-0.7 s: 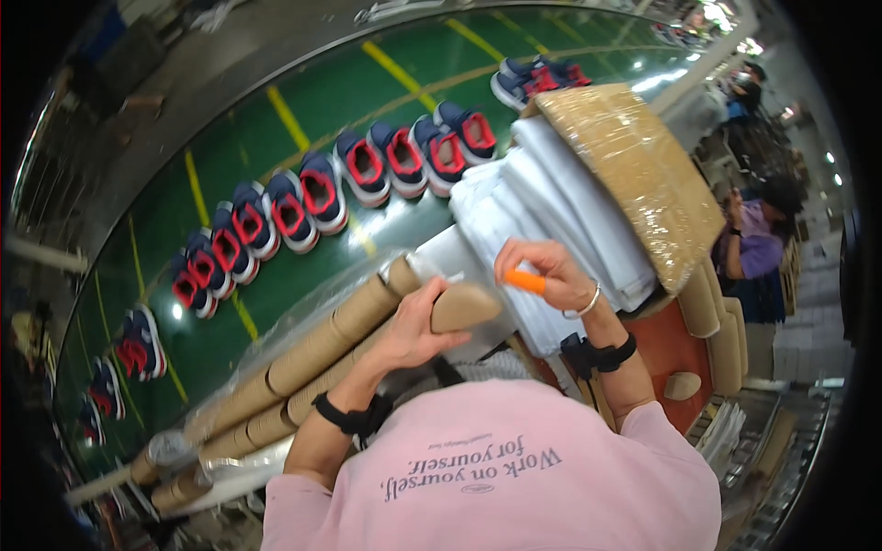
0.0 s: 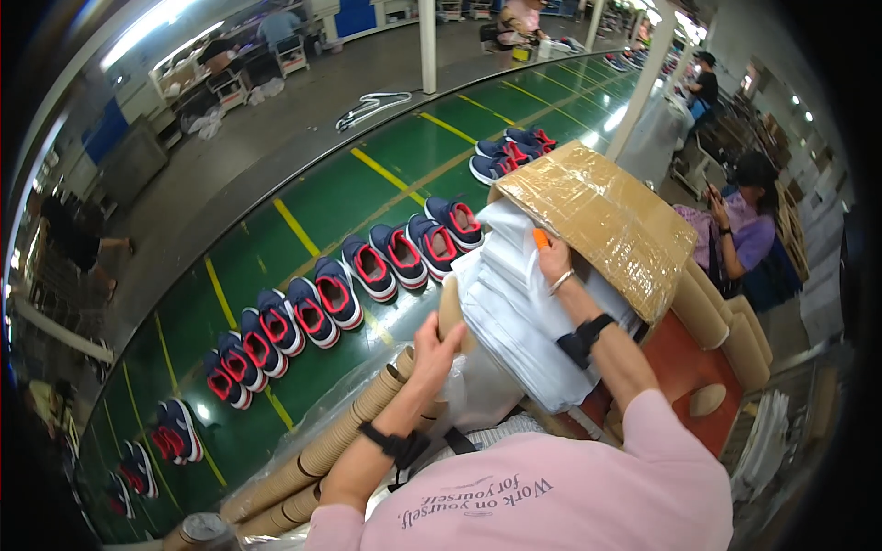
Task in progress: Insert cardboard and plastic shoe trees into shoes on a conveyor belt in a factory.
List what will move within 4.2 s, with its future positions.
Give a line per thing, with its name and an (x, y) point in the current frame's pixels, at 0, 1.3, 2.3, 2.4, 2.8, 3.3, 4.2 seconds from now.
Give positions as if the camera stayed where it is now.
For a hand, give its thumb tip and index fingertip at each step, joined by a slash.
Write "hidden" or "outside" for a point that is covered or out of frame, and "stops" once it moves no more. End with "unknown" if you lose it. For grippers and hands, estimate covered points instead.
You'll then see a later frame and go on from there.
brown cardboard shoe tree: (449, 309) (401, 257) (401, 256) (417, 260) (378, 290) (368, 276) (368, 276)
orange tool: (542, 240) (421, 271) (414, 269) (419, 264) (385, 297) (406, 392) hidden
white tissue paper sheet: (513, 255) (412, 242) hidden hidden hidden hidden hidden
navy sneaker with red lining: (398, 255) (398, 255) (402, 258) (413, 260) (377, 291) (366, 277) (366, 277)
navy sneaker with red lining: (368, 267) (368, 267) (368, 267) (369, 259) (334, 289) (327, 284) (327, 284)
brown cardboard shoe tree: (395, 363) (395, 363) (395, 363) (395, 363) (395, 363) (378, 385) (454, 443)
left hand: (463, 325)/(458, 315) (418, 263)/(413, 249) (387, 246)/(387, 233) (389, 260)/(387, 242) (344, 331)/(337, 316) (403, 403)/(388, 370) (451, 447)/(467, 425)
right hand: (534, 236)/(532, 225) (412, 263)/(429, 222) (411, 266)/(417, 247) (419, 261)/(425, 250) (382, 295)/(387, 278) (398, 395)/(402, 390) (526, 256)/(536, 242)

